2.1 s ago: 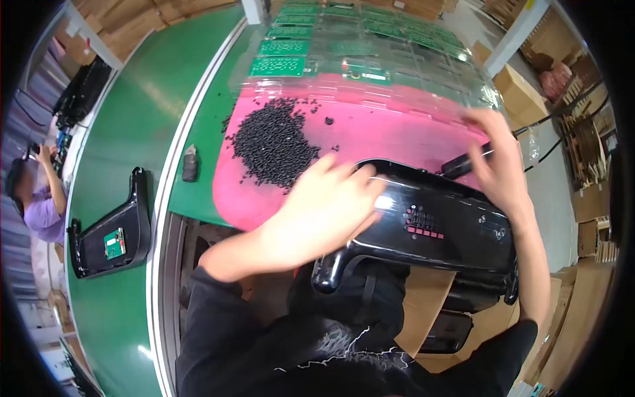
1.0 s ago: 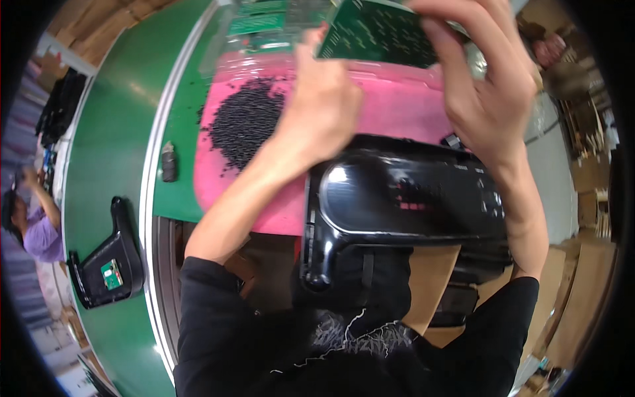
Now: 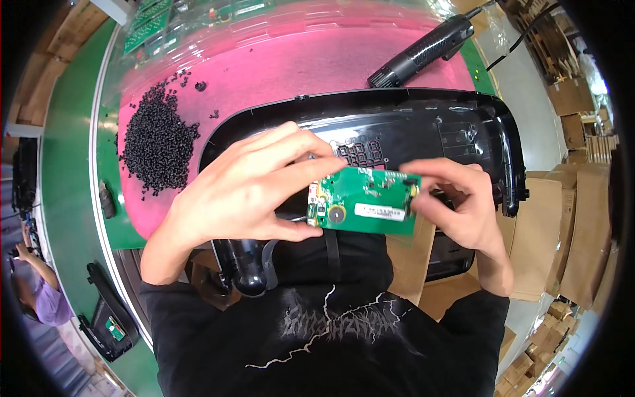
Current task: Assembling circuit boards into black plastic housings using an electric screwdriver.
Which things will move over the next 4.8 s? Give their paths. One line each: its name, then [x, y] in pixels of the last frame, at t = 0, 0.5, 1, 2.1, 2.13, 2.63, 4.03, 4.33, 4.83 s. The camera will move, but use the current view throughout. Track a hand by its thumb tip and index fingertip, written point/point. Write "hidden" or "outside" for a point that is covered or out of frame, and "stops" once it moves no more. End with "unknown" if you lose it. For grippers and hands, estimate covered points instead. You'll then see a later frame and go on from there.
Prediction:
green circuit board: [364, 200] [359, 144] [361, 142] [344, 141] stops
black electric screwdriver: [422, 53] [422, 53] [422, 53] [428, 46] [432, 46] [516, 9] [398, 115] [427, 126] [483, 87]
left hand: [308, 222]/[345, 164] [317, 185]/[329, 124] unknown
right hand: [414, 202]/[408, 174] [400, 170]/[395, 115] [400, 168]/[397, 115] [428, 43]/[433, 33] [420, 43]/[427, 37] unknown

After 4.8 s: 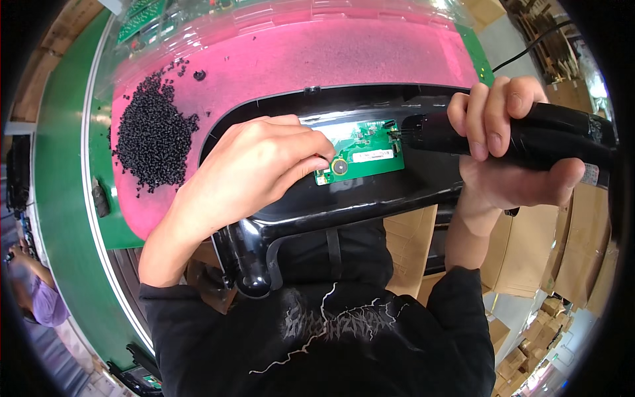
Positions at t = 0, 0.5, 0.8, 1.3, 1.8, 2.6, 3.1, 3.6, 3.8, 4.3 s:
black electric screwdriver: [511, 134] [486, 104] [492, 113] [491, 116] [489, 108] [491, 183] [430, 145] [370, 131] [386, 146] [417, 150]
left hand: [320, 165]/[322, 153] [313, 165]/[316, 154] [302, 162]/[314, 157] [315, 167]/[321, 154] [313, 163]/[316, 152] [313, 150]/[317, 132] [291, 110]/[292, 99] [299, 140]/[299, 129] [302, 147]/[301, 134] [306, 153]/[303, 141]
right hand: [585, 205]/[516, 109] [583, 160]/[500, 85] [591, 184]/[513, 93] [585, 179]/[510, 94] [576, 154]/[469, 77] unknown

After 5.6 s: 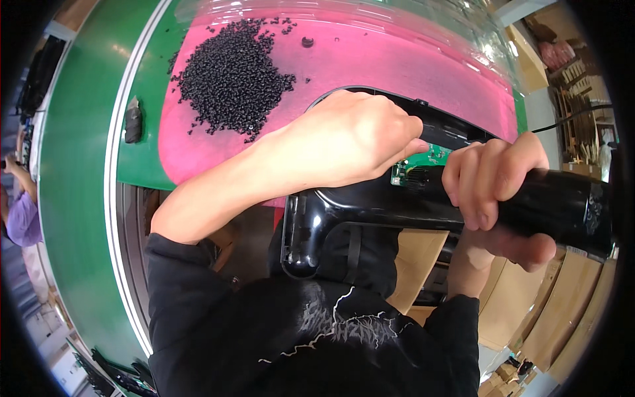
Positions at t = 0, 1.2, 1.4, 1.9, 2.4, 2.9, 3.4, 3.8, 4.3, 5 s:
black plastic housing: [412, 179] [412, 179] [412, 179] [412, 179] [412, 179] [412, 179] [412, 179] [412, 179] [412, 179] [457, 128]
green circuit board: [425, 161] [425, 161] [425, 161] [425, 161] [425, 161] [425, 161] [425, 161] [425, 161] [425, 161] [312, 145]
black electric screwdriver: [511, 198] [524, 192] [523, 181] [527, 219] [547, 223] [539, 202] [535, 200] [481, 108] stops
left hand: [409, 150]/[392, 137] [384, 174]/[393, 153] [388, 170]/[384, 154] [398, 179]/[403, 161] [406, 207]/[436, 99] [407, 87]/[395, 1] unknown
right hand: [549, 289]/[513, 184] [544, 251]/[492, 162] [532, 249]/[487, 160] [581, 299]/[575, 224] [582, 270]/[570, 211] [561, 222]/[540, 184] [558, 230]/[518, 199] [538, 138]/[530, 123] [528, 385]/[552, 371] [531, 308]/[538, 318]

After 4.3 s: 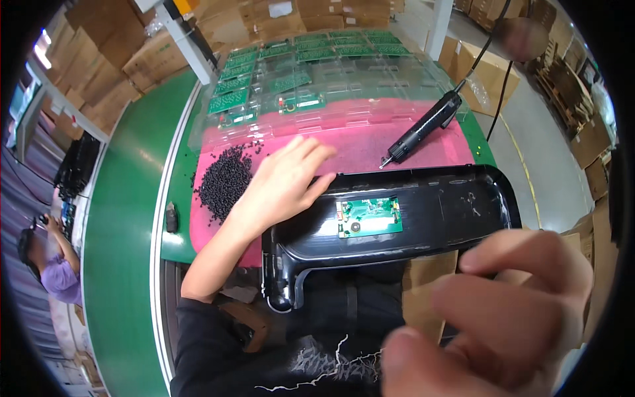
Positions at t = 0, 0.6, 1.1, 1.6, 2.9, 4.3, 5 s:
black plastic housing: [382, 218] [371, 161] [127, 155] [93, 237] stops
green circuit board: [369, 217] [274, 207] hidden hidden [94, 239] stops
black plastic housing: hidden hidden [486, 257] [480, 264] [349, 230] [360, 229] [353, 241]
green circuit board: [228, 101] [228, 101] [228, 101] [228, 101] [228, 101] [202, 87] [344, 190]
left hand: [328, 175]/[330, 153] [191, 210]/[191, 198] [116, 200]/[124, 202] [106, 187]/[101, 181] [310, 191]/[308, 181] [308, 188]/[312, 176] [309, 209]/[320, 160]
right hand: [481, 351]/[473, 305] [537, 282]/[546, 286] [470, 285]/[481, 302] [464, 254]/[460, 265] [426, 203]/[427, 178] [204, 106]/[210, 84] [391, 187]/[387, 165]

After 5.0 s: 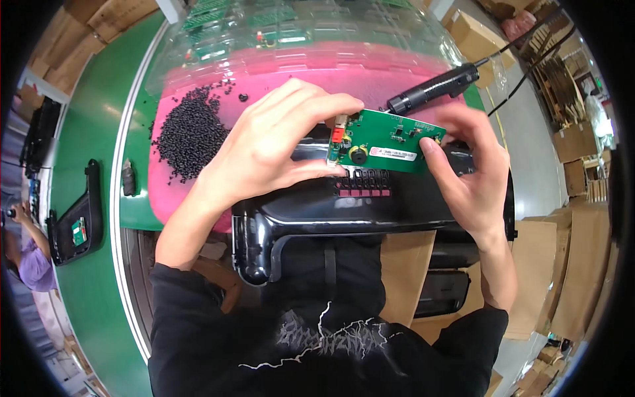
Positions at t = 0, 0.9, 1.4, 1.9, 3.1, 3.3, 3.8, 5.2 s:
black electric screwdriver: [434, 88] [434, 88] [434, 88] [434, 88] [454, 135] [438, 138] [430, 133] [438, 112]
green circuit board: [385, 141] [360, 184] [357, 186] [355, 180] stops
left hand: [333, 160]/[355, 101] [323, 206]/[326, 159] [319, 206]/[324, 160] [319, 174]/[315, 140] [325, 159]/[321, 146] [326, 162]/[322, 147] [325, 158]/[324, 136] [324, 173]/[321, 167]
right hand: [434, 142]/[434, 117] [398, 207]/[401, 165] [397, 206]/[398, 164] [405, 205]/[415, 138] [527, 84]/[489, 62] [527, 105]/[486, 72] [494, 90]/[459, 71] [421, 96]/[413, 85]

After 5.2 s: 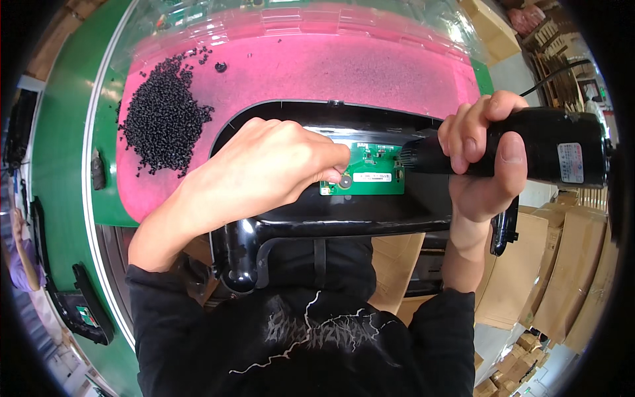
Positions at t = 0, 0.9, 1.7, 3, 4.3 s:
black electric screwdriver: [506, 149] [463, 199] [473, 240] [458, 181] [467, 247]
left hand: [333, 179]/[329, 167] [336, 147]/[336, 136] [342, 182]/[339, 164] [329, 142]/[324, 129] [335, 185]/[342, 174]
right hand: [505, 139]/[491, 105] [537, 267]/[506, 152] [546, 344]/[565, 257] [402, 207]/[395, 123] [539, 311]/[528, 235]

